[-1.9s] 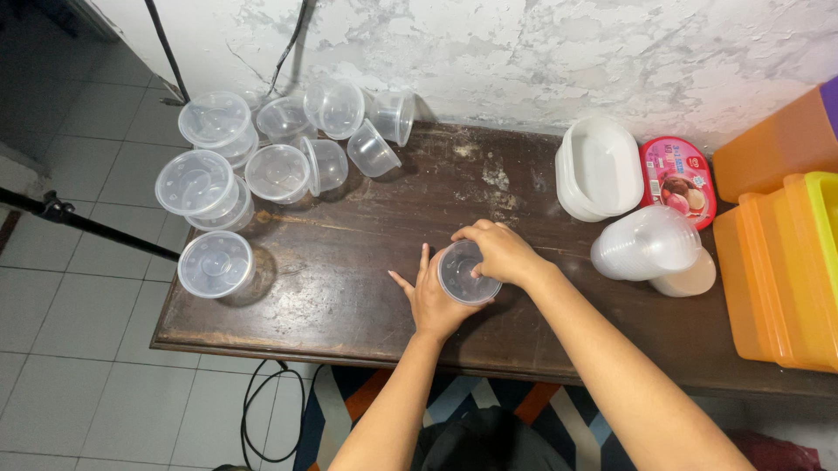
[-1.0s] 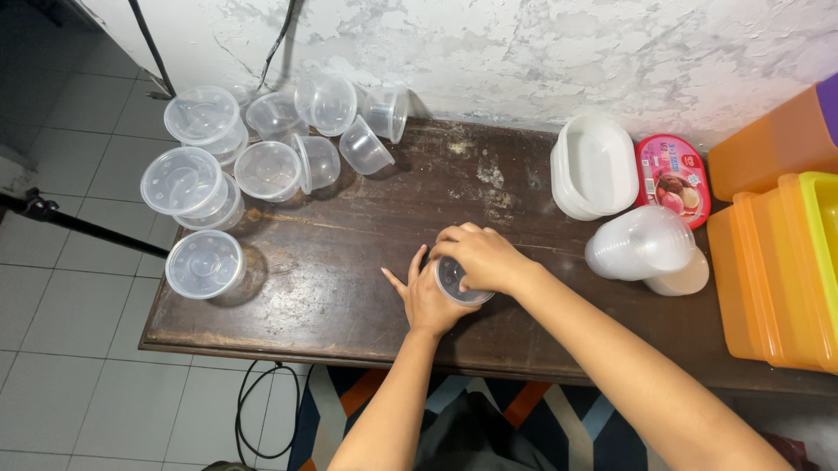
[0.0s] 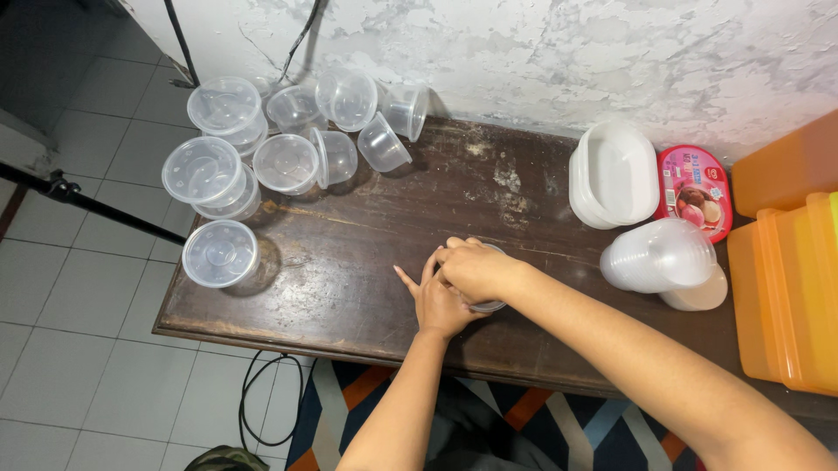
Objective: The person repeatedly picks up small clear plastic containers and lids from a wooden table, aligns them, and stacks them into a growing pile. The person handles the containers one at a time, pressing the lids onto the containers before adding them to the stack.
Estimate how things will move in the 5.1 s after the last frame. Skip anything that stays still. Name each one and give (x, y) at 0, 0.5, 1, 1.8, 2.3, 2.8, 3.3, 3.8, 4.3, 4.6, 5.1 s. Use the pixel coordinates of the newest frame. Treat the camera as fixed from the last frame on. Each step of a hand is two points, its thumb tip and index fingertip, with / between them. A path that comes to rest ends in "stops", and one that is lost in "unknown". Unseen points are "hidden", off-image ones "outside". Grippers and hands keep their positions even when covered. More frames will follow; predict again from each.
clear round plastic container: (482, 285) (482, 283) (480, 274) (480, 266) stops
clear round plastic lid: (483, 279) (485, 278) (522, 248) (516, 274) (595, 271) (744, 324) (706, 310) (684, 279) (685, 281) (681, 281) (694, 281)
left hand: (499, 303)/(469, 264) (497, 308)/(470, 255) (495, 310)/(468, 253) (502, 311)/(422, 248) (598, 334)/(591, 288) (767, 389)/(784, 346) (719, 354)/(719, 309) (699, 324)/(690, 284) (698, 326)/(687, 288) (697, 325)/(684, 289) (725, 359)/(735, 342)
right hand: (463, 304)/(447, 288) (490, 298)/(483, 285) (516, 255)/(516, 240) (561, 274)/(557, 268) (659, 289)/(656, 278) outside (732, 338)/(763, 323) (713, 304)/(730, 285) (718, 299)/(725, 279) (717, 296)/(722, 281) (765, 309)/(775, 293)

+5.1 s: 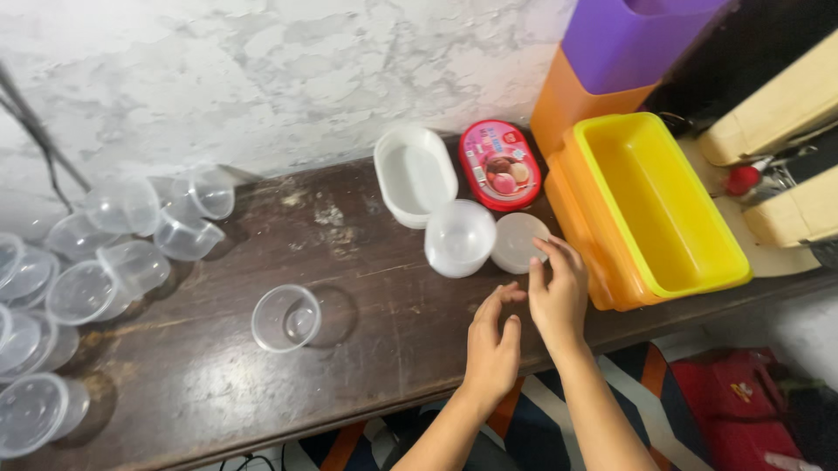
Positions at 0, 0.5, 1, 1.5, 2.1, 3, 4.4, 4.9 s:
clear round plastic container: (288, 318) (288, 318) (284, 318) (378, 248) (468, 227) stops
clear round plastic container: (7, 338) (7, 338) (7, 338) (7, 338) (7, 338) (7, 338) (7, 338) (14, 321)
left hand: (511, 323)/(520, 301) (264, 349)/(253, 331) (243, 346)/(247, 322) (324, 283)/(329, 247) (442, 248)/(432, 223) (443, 261)/(430, 227) outside outside
right hand: (534, 259)/(537, 241) (325, 338)/(328, 303) (306, 329)/(325, 293) (404, 270)/(428, 230) (484, 240)/(509, 211) (474, 254)/(503, 219) (13, 330)/(50, 294) (38, 326)/(62, 297)

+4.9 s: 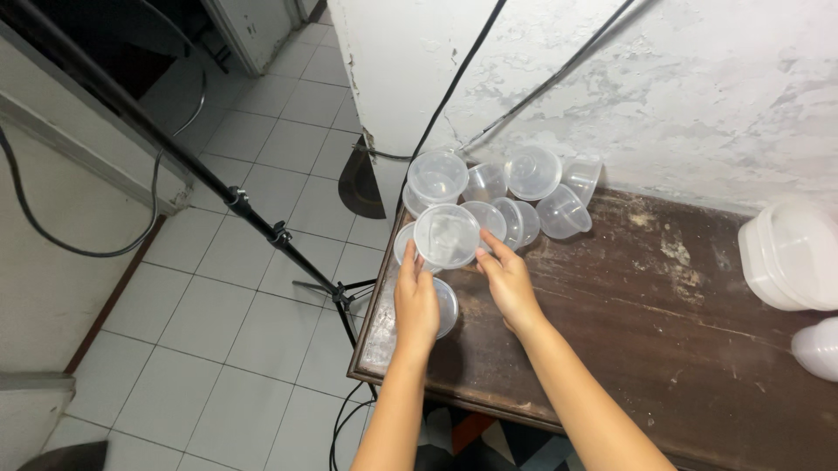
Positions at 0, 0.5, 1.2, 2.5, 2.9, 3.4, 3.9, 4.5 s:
clear round plastic container: (446, 237) (594, 278) (671, 320) (670, 330) (669, 334) (673, 334) (677, 336) (684, 331)
clear round plastic lid: (446, 234) (596, 275) (674, 318) (675, 328) (675, 333) (685, 332) (693, 334) (704, 321)
left hand: (422, 274)/(412, 241) (566, 317)/(558, 276) (641, 350)/(633, 311) (678, 362)/(666, 303) (674, 365)/(662, 306) (674, 367)/(664, 307) (679, 368)/(671, 309) (689, 375)/(656, 295)
right hand: (478, 253)/(481, 232) (626, 302)/(634, 280) (701, 344)/(704, 324) (673, 332)/(655, 298) (670, 332)/(657, 298) (682, 321)/(673, 300) (692, 322)/(696, 313) (728, 311)/(721, 317)

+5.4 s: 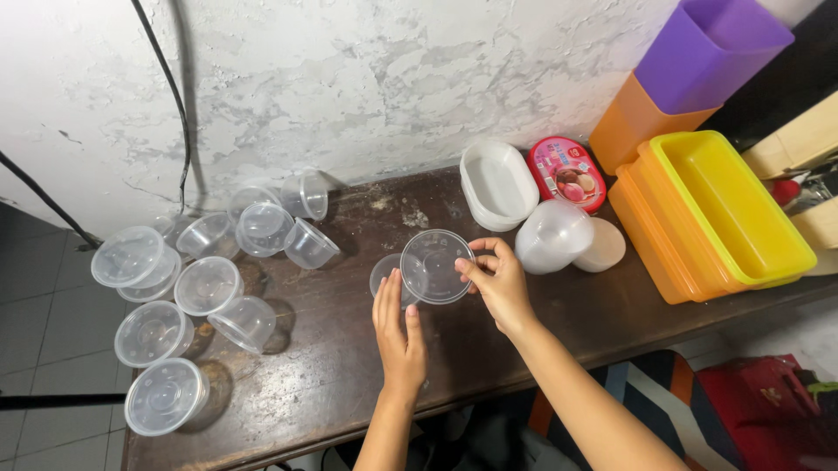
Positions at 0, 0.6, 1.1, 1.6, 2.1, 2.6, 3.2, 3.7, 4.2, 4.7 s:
clear round plastic lid: (437, 266) (539, 301) (617, 298) (594, 256) (585, 254) (591, 253) (603, 244) stops
left hand: (411, 306)/(398, 274) (535, 356)/(506, 308) (623, 346)/(594, 291) (613, 294)/(575, 256) (604, 283)/(563, 253) (609, 284)/(566, 252) (583, 299)/(574, 279) (383, 316)/(357, 293) (384, 318)/(357, 293) (391, 312)/(364, 292)
right hand: (458, 262)/(469, 248) (588, 326)/(611, 293) (666, 322)/(674, 298) (636, 274)/(644, 248) (621, 264)/(626, 239) (624, 264)/(635, 239) (628, 266)/(633, 246) (424, 315)/(427, 277) (399, 310)/(406, 283) (413, 304)/(430, 276)

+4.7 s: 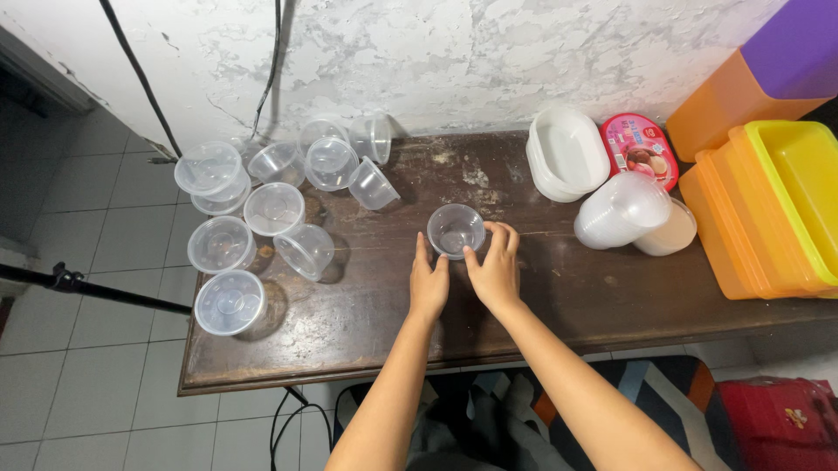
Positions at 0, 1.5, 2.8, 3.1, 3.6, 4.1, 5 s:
clear round plastic container: (456, 230) (673, 210) (702, 189) (685, 191) (659, 198) (659, 198) (635, 202)
left hand: (444, 255)/(418, 232) (632, 237)/(624, 204) (678, 208)/(649, 184) (666, 208)/(639, 186) (647, 220)/(612, 193) (643, 225)/(612, 189) (326, 261)/(294, 248)
right hand: (467, 250)/(488, 225) (688, 244)/(716, 218) (708, 219)/(741, 186) (689, 219)/(715, 187) (653, 230)/(673, 205) (656, 227)/(675, 200) (374, 252)/(367, 219)

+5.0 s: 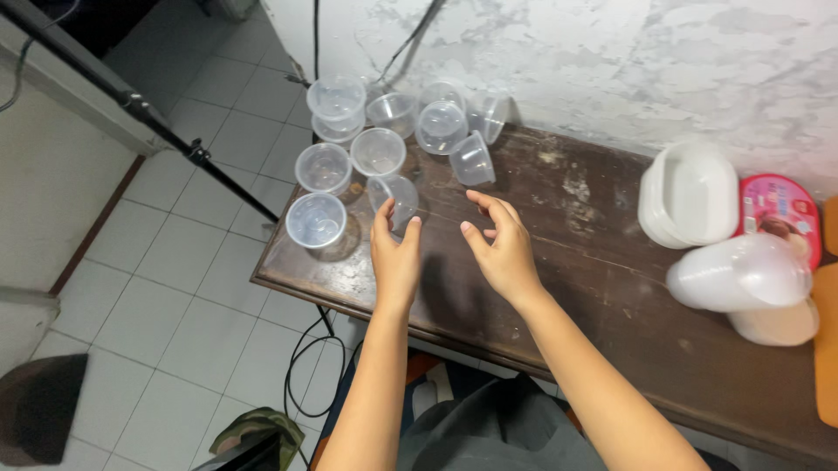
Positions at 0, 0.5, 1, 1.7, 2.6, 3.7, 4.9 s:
clear plastic container with lid: (394, 200) (392, 200) (398, 211) (517, 248) (529, 271) (533, 282) (537, 287)
left hand: (416, 220)/(391, 197) (380, 223)/(364, 209) (381, 224)/(365, 210) (491, 261)/(480, 238) (544, 311)/(499, 240) (546, 304)/(522, 267) (544, 307)/(514, 249)
right hand: (464, 227)/(469, 193) (390, 216)/(402, 175) (394, 214)/(404, 182) (550, 254)/(551, 239) (537, 270)/(549, 230) (527, 283)/(495, 254) (504, 281)/(503, 280)

